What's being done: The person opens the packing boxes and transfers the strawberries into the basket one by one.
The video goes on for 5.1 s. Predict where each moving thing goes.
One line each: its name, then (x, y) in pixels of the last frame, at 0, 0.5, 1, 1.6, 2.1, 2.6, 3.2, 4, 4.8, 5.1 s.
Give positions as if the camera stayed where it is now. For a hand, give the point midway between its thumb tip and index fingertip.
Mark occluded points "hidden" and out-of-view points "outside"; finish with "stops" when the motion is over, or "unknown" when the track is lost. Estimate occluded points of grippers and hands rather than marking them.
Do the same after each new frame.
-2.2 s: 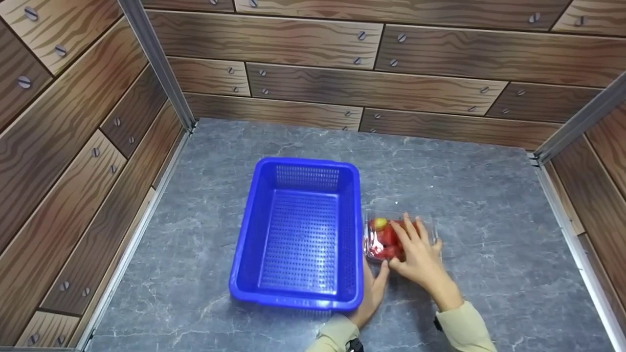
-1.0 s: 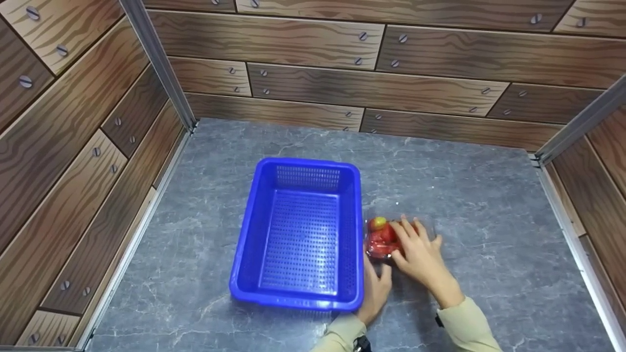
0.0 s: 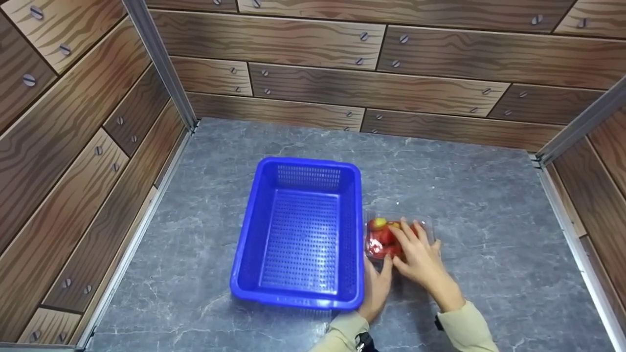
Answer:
left hand: (378, 246) (378, 249) (379, 249) (379, 250) (380, 248) (382, 247) (380, 249) (409, 297) (285, 242) (268, 245)
right hand: (398, 243) (400, 240) (400, 239) (408, 240) (417, 228) (438, 198) (446, 196) (431, 206) (398, 235) (395, 237)

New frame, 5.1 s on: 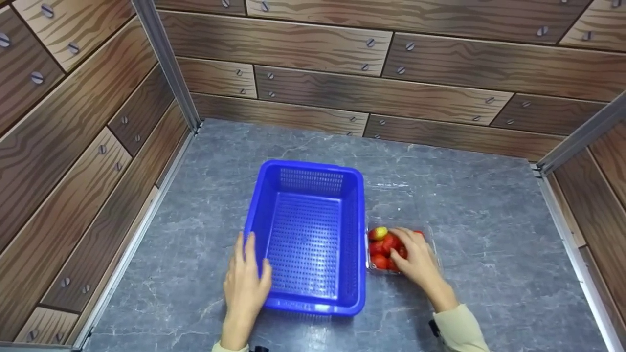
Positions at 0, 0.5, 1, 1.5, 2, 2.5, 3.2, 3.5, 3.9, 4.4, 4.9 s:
red and yellow strawberry: (391, 242) (392, 242) (393, 242) (399, 232) (368, 221) (325, 194) (285, 203) (285, 219) (286, 223) stops
left hand: (270, 248) (256, 251) stops
right hand: (397, 243) (397, 244) (398, 245) (401, 236) (372, 224) (330, 199) (294, 207) (294, 221) (294, 225) (294, 219) (305, 197)

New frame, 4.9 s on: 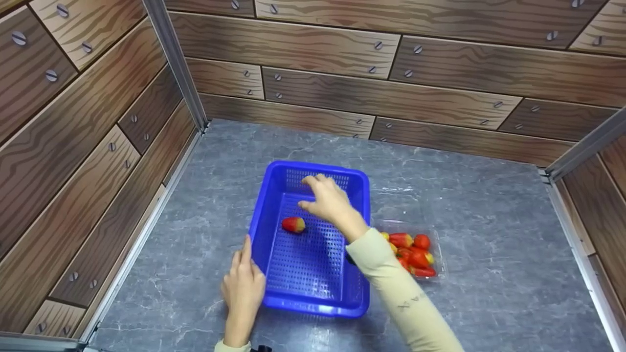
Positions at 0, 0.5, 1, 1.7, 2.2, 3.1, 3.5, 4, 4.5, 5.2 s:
small round red strawberry: (418, 258) (418, 258) (418, 258) (418, 258) (418, 253) (417, 250) (411, 229) (391, 211) (357, 197) (327, 193)
right hand: (310, 198) (341, 184) (397, 182) (424, 225) (417, 249) (417, 249) (410, 233) (389, 214) (357, 202) (329, 200)

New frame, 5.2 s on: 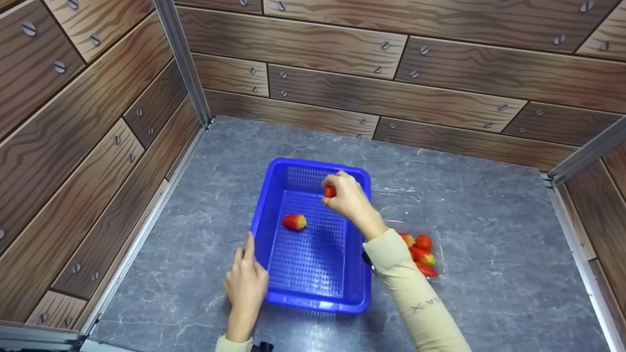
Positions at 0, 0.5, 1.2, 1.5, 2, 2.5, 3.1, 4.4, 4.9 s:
small round red strawberry: (331, 192) (322, 203) (320, 213) (318, 215) (319, 217) (319, 218) hidden (327, 222) (327, 222)
right hand: (332, 198) (325, 210) (326, 221) (323, 223) (323, 223) (320, 223) (317, 214) (363, 199) (393, 209)

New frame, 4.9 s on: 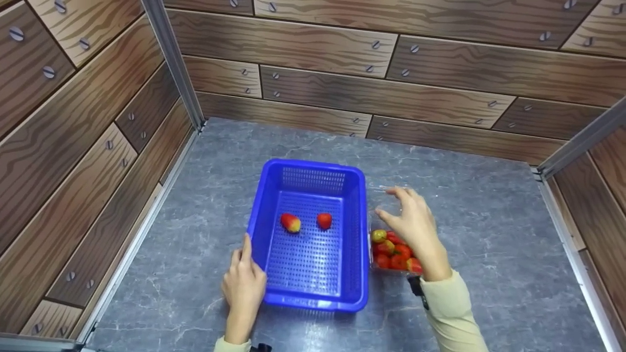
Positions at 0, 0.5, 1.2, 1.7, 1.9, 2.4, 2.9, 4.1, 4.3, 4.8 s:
red strawberry with yellow end: hidden hidden hidden hidden (411, 248) (409, 247) (411, 247) (394, 228) (381, 221) (348, 218)
right hand: (388, 207) (407, 229) (409, 250) (407, 252) (409, 250) (415, 253) (416, 254) (396, 231) (382, 224) (350, 222)

